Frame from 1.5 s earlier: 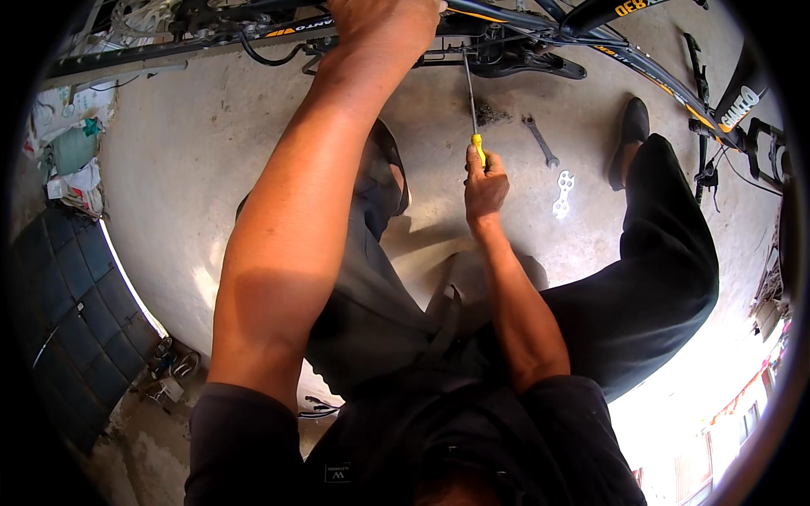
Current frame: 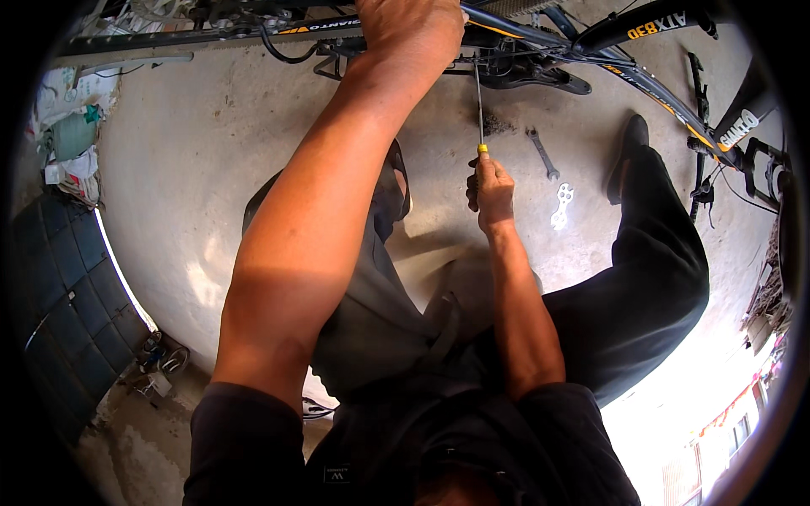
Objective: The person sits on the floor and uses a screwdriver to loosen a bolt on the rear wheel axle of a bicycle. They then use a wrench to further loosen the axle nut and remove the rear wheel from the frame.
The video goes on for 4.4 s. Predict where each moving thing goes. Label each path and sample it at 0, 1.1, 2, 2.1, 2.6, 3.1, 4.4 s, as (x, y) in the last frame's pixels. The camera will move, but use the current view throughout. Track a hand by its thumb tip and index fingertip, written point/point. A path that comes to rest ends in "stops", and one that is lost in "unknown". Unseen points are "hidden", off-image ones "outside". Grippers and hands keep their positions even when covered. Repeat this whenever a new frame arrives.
left hand: (454, 9)/(439, 5) (451, 0)/(443, 2) (450, 1)/(442, 1) outside/(443, 2) outside outside outside

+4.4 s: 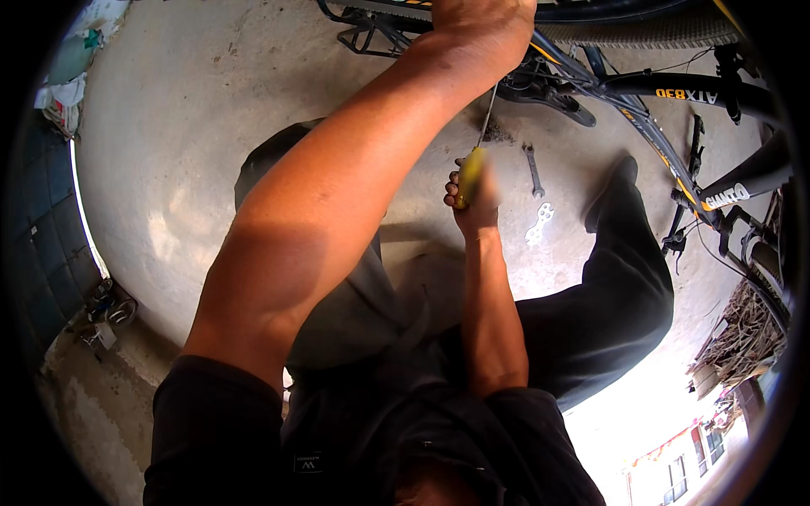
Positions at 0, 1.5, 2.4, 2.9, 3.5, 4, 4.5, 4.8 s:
right hand: (490, 158)/(458, 160) (472, 157)/(469, 166) (482, 152)/(468, 164) (480, 152)/(469, 165) (483, 153)/(468, 164) (478, 152)/(476, 164) (471, 161)/(484, 165) (472, 164)/(490, 165)

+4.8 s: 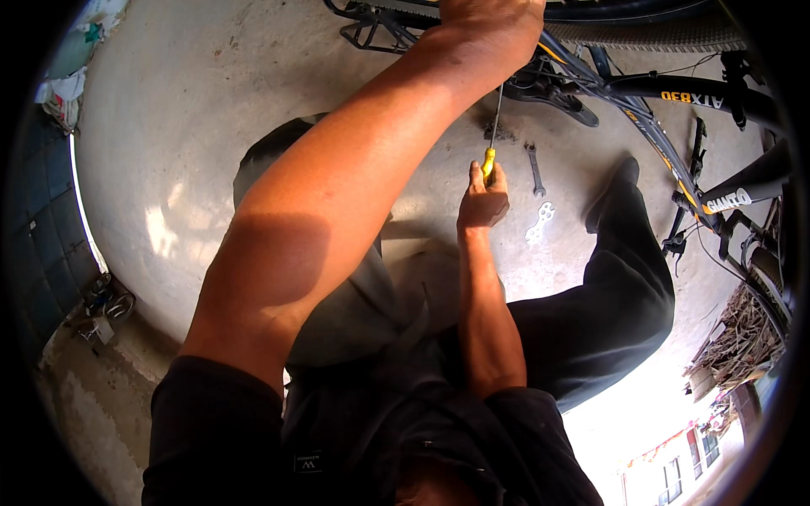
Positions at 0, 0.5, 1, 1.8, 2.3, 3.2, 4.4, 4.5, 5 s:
right hand: (474, 162)/(492, 164) (471, 161)/(482, 175) (465, 159)/(471, 174) (465, 162)/(472, 171) (470, 160)/(484, 168) (467, 159)/(471, 171) (473, 156)/(473, 173) (473, 156)/(473, 173) (478, 156)/(480, 167)

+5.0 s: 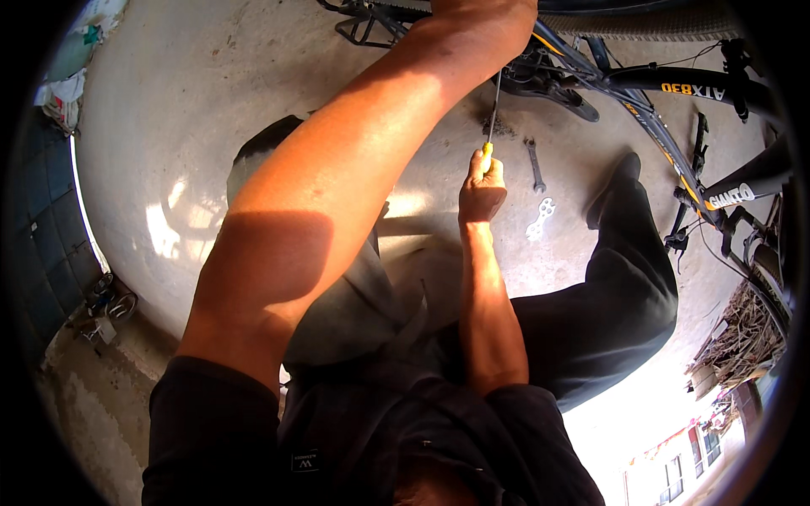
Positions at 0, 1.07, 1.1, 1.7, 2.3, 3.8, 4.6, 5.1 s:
right hand: (477, 151)/(479, 162) (477, 151)/(471, 166) (477, 151)/(472, 166) (478, 150)/(475, 160) (494, 152)/(466, 156) (484, 143)/(467, 168) (481, 144)/(467, 170) (478, 150)/(478, 165)

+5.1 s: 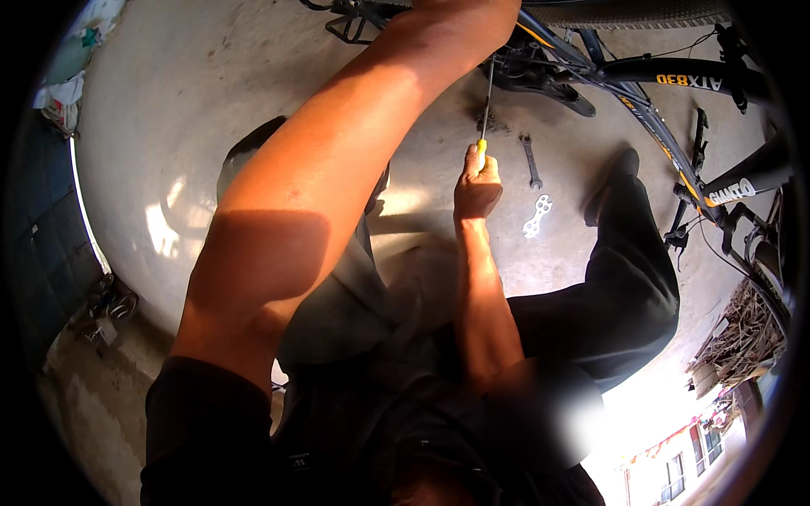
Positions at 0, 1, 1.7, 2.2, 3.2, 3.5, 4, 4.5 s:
yellow-handled screwdriver: (482, 143) (497, 154) (520, 167) (498, 152) (484, 135) stops
left hand: outside (512, 18)/(499, 2) (401, 16)/(388, 4) outside outside outside stops
right hand: (472, 146)/(473, 161) (483, 162)/(483, 177) (502, 184)/(505, 189) (486, 170)/(486, 176) (471, 149)/(471, 155) stops

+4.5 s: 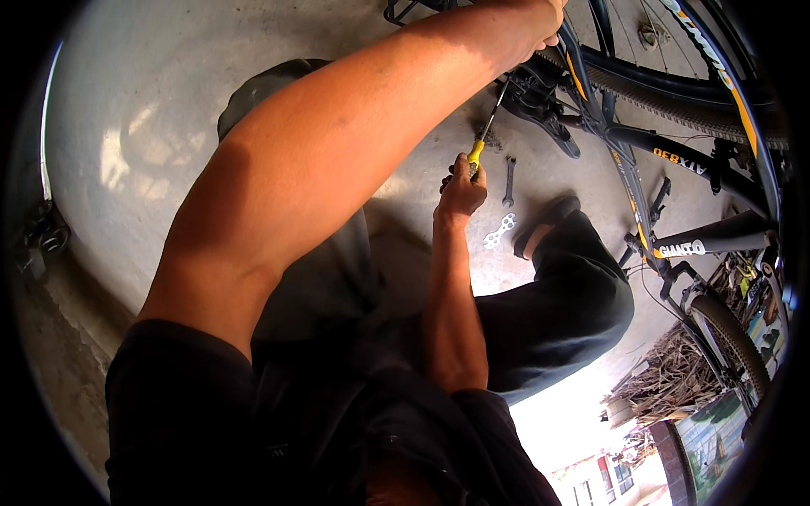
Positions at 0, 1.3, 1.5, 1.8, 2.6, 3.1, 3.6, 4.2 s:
left hand: outside/(550, 12) outside/(542, 9) outside/(543, 8) outside/(543, 9) outside/(530, 8) outside/(524, 3) stops

